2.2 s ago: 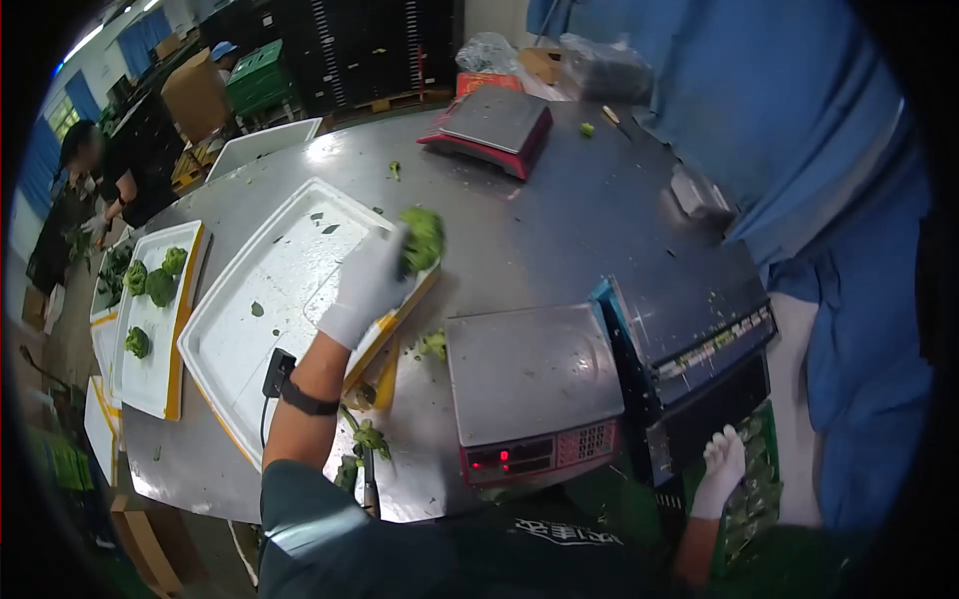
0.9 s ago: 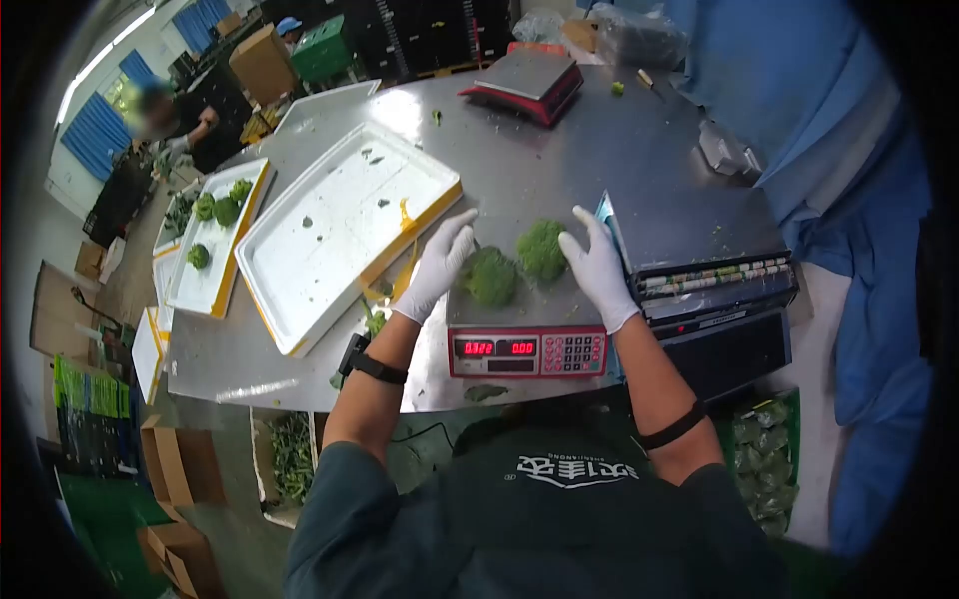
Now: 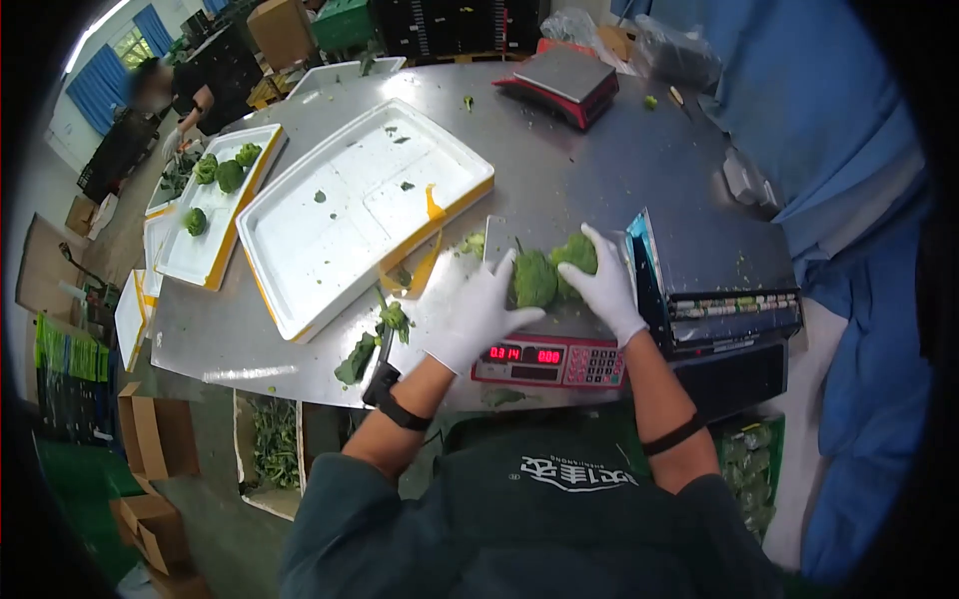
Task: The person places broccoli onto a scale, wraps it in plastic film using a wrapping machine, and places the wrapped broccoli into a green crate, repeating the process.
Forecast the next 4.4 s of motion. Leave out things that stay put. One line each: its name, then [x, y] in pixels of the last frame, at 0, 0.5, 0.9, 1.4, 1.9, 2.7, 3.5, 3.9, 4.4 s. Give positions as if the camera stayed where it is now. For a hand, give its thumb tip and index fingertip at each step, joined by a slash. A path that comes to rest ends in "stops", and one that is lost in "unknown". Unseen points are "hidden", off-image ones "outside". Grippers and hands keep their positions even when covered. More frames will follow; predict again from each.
broccoli head with thin stalk: [532, 279] [650, 287] [742, 263] stops
round broccoli head: [574, 262] [697, 299] [769, 268] stops
clear plastic film sheet: hidden hidden hidden hidden hidden [751, 310] [799, 266] [737, 256] [760, 256]
left hand: [530, 308]/[505, 251] [646, 324]/[646, 259] [742, 283]/[733, 239] [679, 293]/[673, 266] [665, 316]/[664, 299] [672, 315]/[674, 307] [752, 254]/[751, 255] [700, 239]/[694, 241] [721, 228]/[716, 219]
right hand: [564, 268]/[588, 228] [687, 305]/[722, 276] [763, 268]/[784, 252] [791, 302]/[792, 288] [795, 351]/[799, 333] [800, 303]/[795, 298] [832, 255]/[831, 256] [771, 249]/[764, 238] [781, 258]/[790, 226]

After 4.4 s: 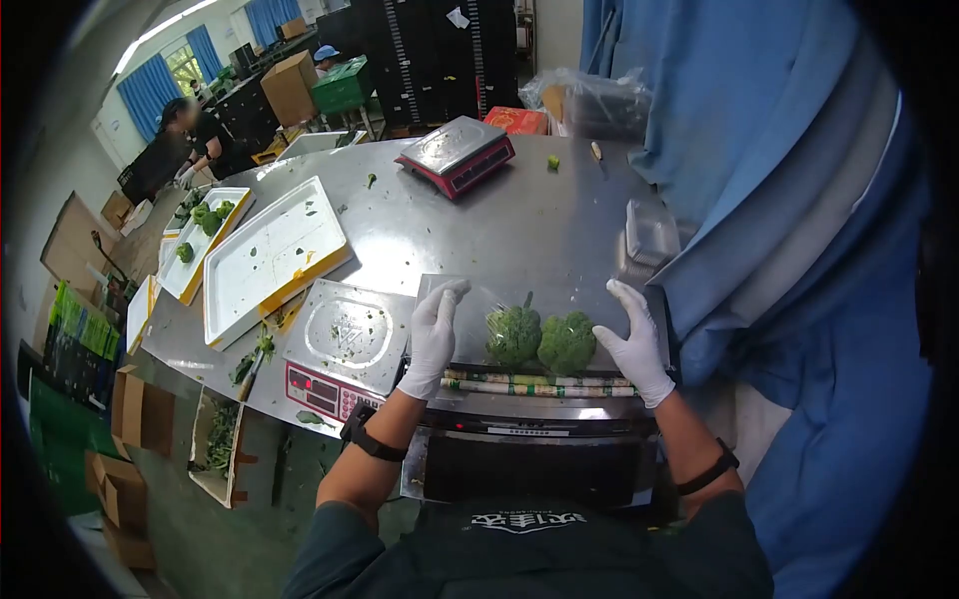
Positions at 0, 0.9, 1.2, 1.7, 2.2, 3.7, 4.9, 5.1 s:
broccoli head with thin stalk: [512, 335] [519, 398] [503, 499] [489, 496] [479, 492] [329, 333] [327, 357] [327, 357]
round broccoli head: [566, 343] [580, 402] [558, 502] [544, 494] [527, 507] [355, 320] [359, 331] [359, 331]
clear plastic film sheet: [536, 326] [549, 397] [535, 487] [518, 497] [504, 500] [341, 327] [343, 344] [343, 344]
left hand: [449, 292]/[463, 283] [514, 417]/[516, 361] [509, 471]/[494, 475] [461, 502]/[459, 512] [454, 467]/[450, 473] [319, 337]/[314, 321] [360, 550]/[361, 539] [343, 537]/[347, 527]
right hand: [599, 330]/[614, 285] [575, 426]/[583, 367] [567, 469]/[575, 494] [594, 510]/[583, 515] [549, 473]/[544, 476] [404, 451]/[423, 419] [354, 565]/[350, 558] [343, 546]/[340, 541]

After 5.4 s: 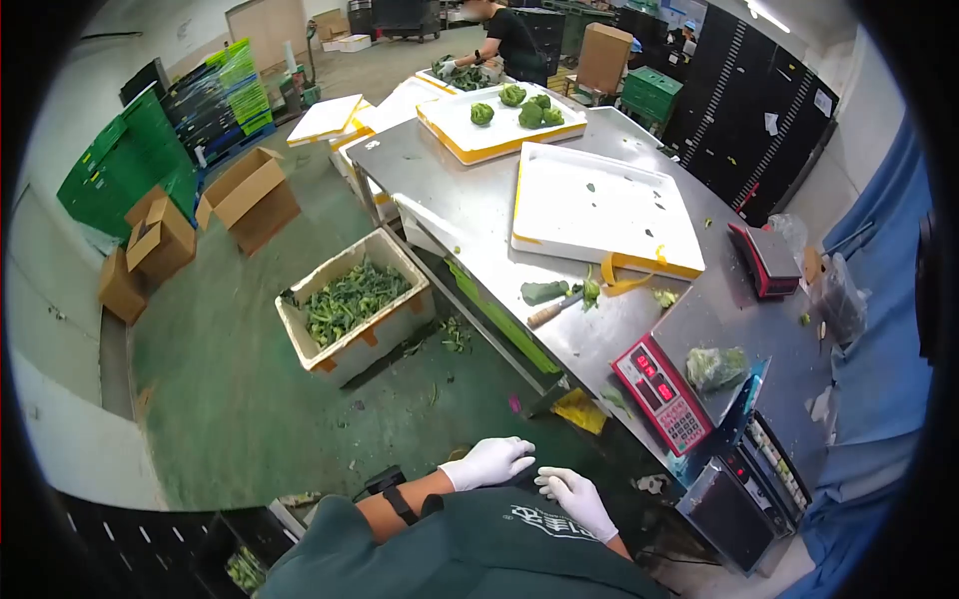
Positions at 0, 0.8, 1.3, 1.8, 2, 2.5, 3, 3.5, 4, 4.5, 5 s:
broccoli head with thin stalk: [703, 370] [703, 370] [703, 370] [703, 370] [703, 370] [703, 370] [703, 370] [703, 370] [703, 370] [703, 370] [771, 383]
round broccoli head: [731, 365] [731, 365] [731, 365] [731, 365] [731, 365] [731, 365] [731, 365] [731, 365] [731, 365] [731, 365] [792, 378]
broccoli head: [551, 117] [551, 117] [551, 117] [551, 117] [551, 117] [551, 117] [561, 120] [591, 165] [684, 317] [693, 354] [726, 350]
clear plastic film sheet: [716, 368] [716, 368] [716, 368] [716, 368] [716, 368] [716, 368] [716, 368] [716, 368] [716, 368] [716, 368] [776, 382]
left hand: [530, 462]/[531, 450] [495, 342]/[493, 336] [516, 223]/[513, 227] [501, 153]/[493, 150] [501, 165]/[492, 164] [531, 125]/[531, 116] [558, 124]/[564, 113] [580, 150]/[600, 166] [679, 308]/[687, 303] [684, 357]/[703, 320] [729, 356]/[731, 323]
right hand: [551, 479]/[541, 473] [507, 343]/[498, 344] [539, 310]/[528, 312] [527, 281]/[519, 284] [522, 271]/[516, 276] [515, 260]/[511, 268] [519, 269]/[516, 274] [518, 304]/[517, 309] [603, 443]/[604, 438] [735, 391]/[759, 360] [784, 400]/[808, 363]

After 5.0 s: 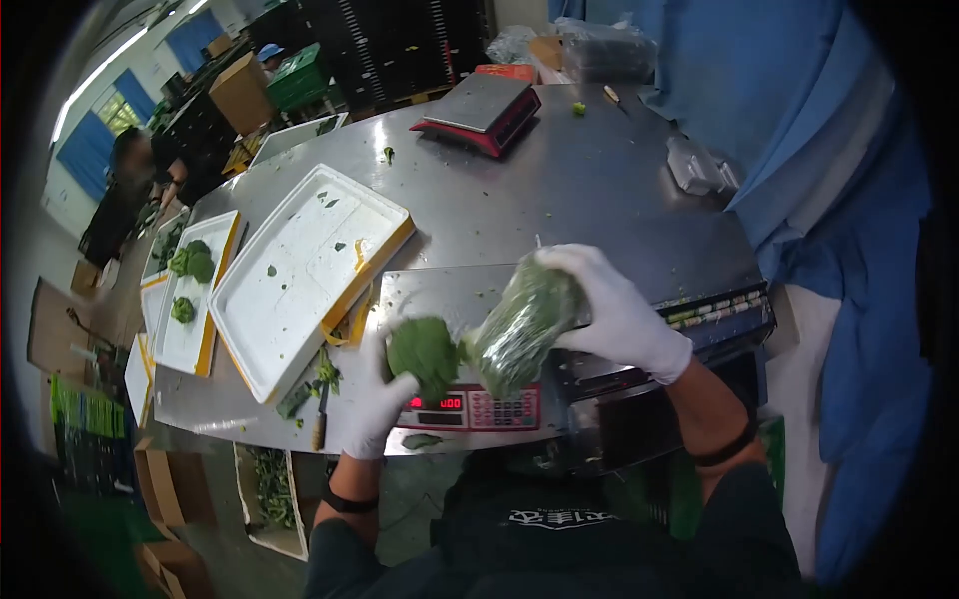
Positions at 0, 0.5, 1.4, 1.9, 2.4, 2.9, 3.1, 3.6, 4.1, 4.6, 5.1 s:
broccoli head with thin stalk: [505, 352] [664, 311] [697, 284] [695, 273] [695, 273] [695, 273] [694, 262] [675, 269] [707, 294] [661, 251] [660, 255]
round broccoli head: [545, 297] [691, 273] [718, 265] [715, 265] [715, 265] [715, 265] [721, 269] [715, 264] [737, 280] [701, 265] [694, 261]
broccoli head: [424, 355] [636, 259] [690, 237] [694, 227] [694, 227] [694, 227] [694, 227] [694, 227] [694, 227] [694, 227] [694, 205]
clear plastic film sheet: [524, 325] [668, 293] [696, 276] [690, 270] [690, 270] [690, 270] [698, 268] [693, 268] [722, 287] [682, 258] [678, 257]
clear plastic film sheet: hidden hidden hidden hidden [698, 319] [700, 240] [714, 269] [705, 291] [745, 286] [676, 242] [693, 236]
left hand: [422, 374]/[406, 316] [639, 251]/[614, 242] [691, 238]/[668, 210] [613, 327]/[612, 306] [619, 344]/[616, 340] [626, 199]/[625, 210] [677, 264]/[662, 233] [638, 284]/[642, 256] [690, 287]/[685, 301] [637, 208]/[630, 196] [659, 250]/[649, 195]
right hand: [560, 333]/[548, 257] [690, 303]/[701, 246] [720, 293]/[737, 240] [778, 312]/[775, 293] [759, 310]/[758, 306] [755, 198]/[755, 177] [740, 287]/[739, 219] [755, 300]/[756, 274] [788, 287]/[790, 291] [705, 203]/[700, 196] [719, 278]/[700, 204]

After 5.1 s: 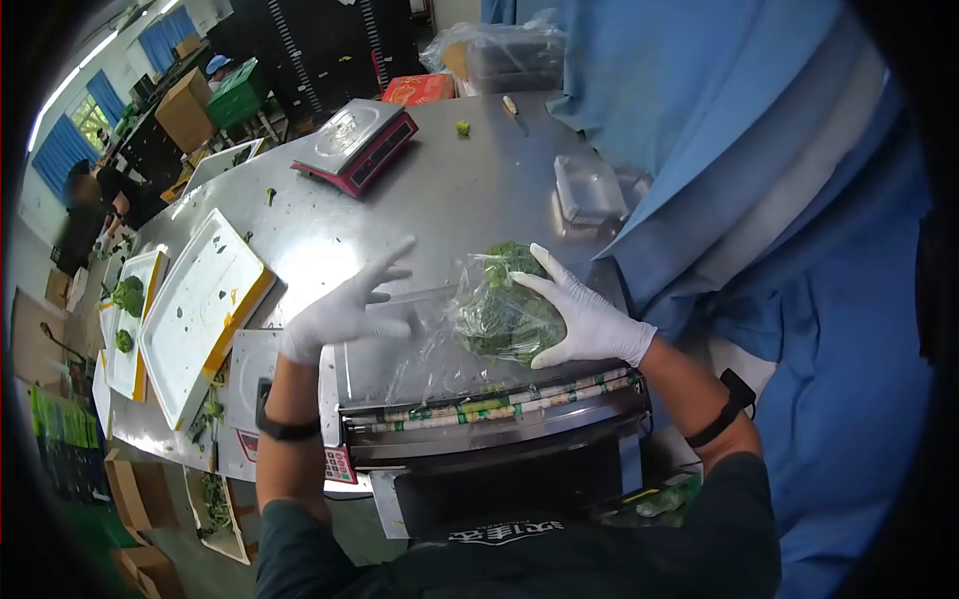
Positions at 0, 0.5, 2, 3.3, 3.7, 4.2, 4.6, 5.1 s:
broccoli head with thin stalk: [487, 322] [493, 343] [501, 525] [475, 559] [472, 548] [567, 574] [631, 565] [655, 536]
round broccoli head: [533, 329] [541, 347] [558, 501] [541, 558] [528, 560] [602, 596] [643, 581] [665, 550]
broccoli head: [511, 270] [512, 310] [507, 497] [497, 529] [497, 525] [598, 571] [652, 563] [673, 530]
clear plastic film sheet: [509, 325] [517, 344] hidden hidden hidden hidden hidden hidden
clear plastic film sheet: [498, 314] [520, 348] [526, 520] [507, 565] [501, 560] [598, 596] [643, 571] [664, 540]
left hand: [428, 342]/[435, 266] [503, 396]/[501, 282] [492, 489]/[504, 513] [445, 505]/[470, 509] [450, 511]/[480, 496] [545, 554]/[547, 507] [565, 587]/[571, 560] [511, 592]/[503, 573]
right hand: [537, 367]/[516, 270] [541, 386]/[522, 290] [577, 485]/[547, 491] [536, 508]/[527, 517] [579, 502]/[547, 499] [615, 578]/[601, 543] [650, 581]/[640, 566] [651, 550]/[638, 539]

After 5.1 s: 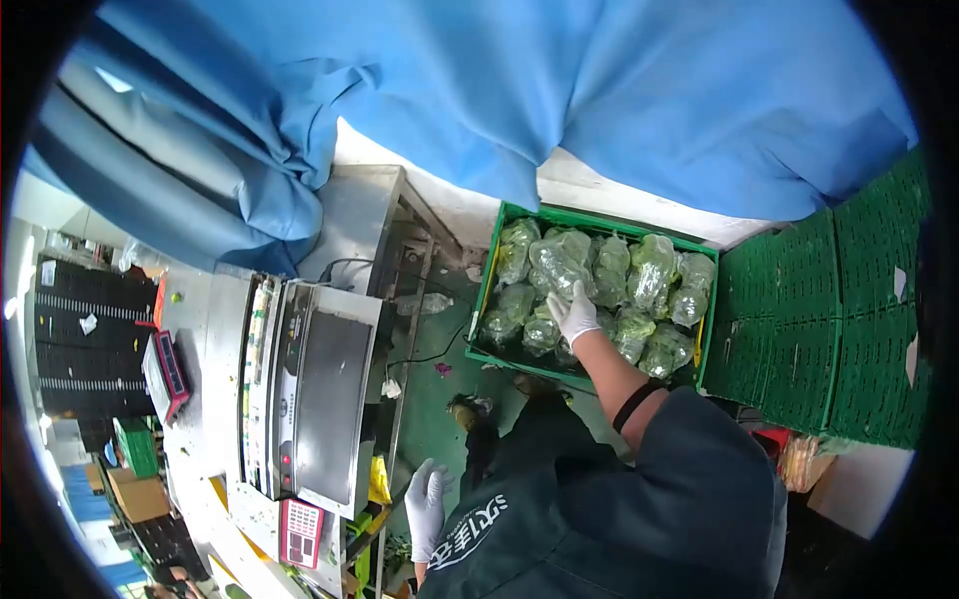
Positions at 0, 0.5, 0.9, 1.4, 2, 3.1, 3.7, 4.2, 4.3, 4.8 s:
broccoli head: [554, 250] [545, 268] hidden hidden hidden hidden hidden hidden hidden hidden
white foam tray with loose yellow tape: [210, 517] [210, 517] [210, 517] [210, 517] [210, 517] [245, 590] [246, 583] [247, 577] [247, 577] outside
left hand: [437, 472]/[432, 462] [415, 523]/[410, 506] [398, 568]/[396, 557] [377, 569]/[375, 557] [317, 596]/[320, 590] outside/[307, 594] outside outside outside outside
right hand: [578, 281]/[564, 288] [484, 332]/[464, 339] [446, 445]/[444, 444] [459, 441]/[467, 434] [398, 499]/[405, 492] [289, 582]/[288, 570] [284, 590]/[278, 574] [292, 581]/[282, 564] [293, 581]/[282, 564] [269, 592]/[264, 575]

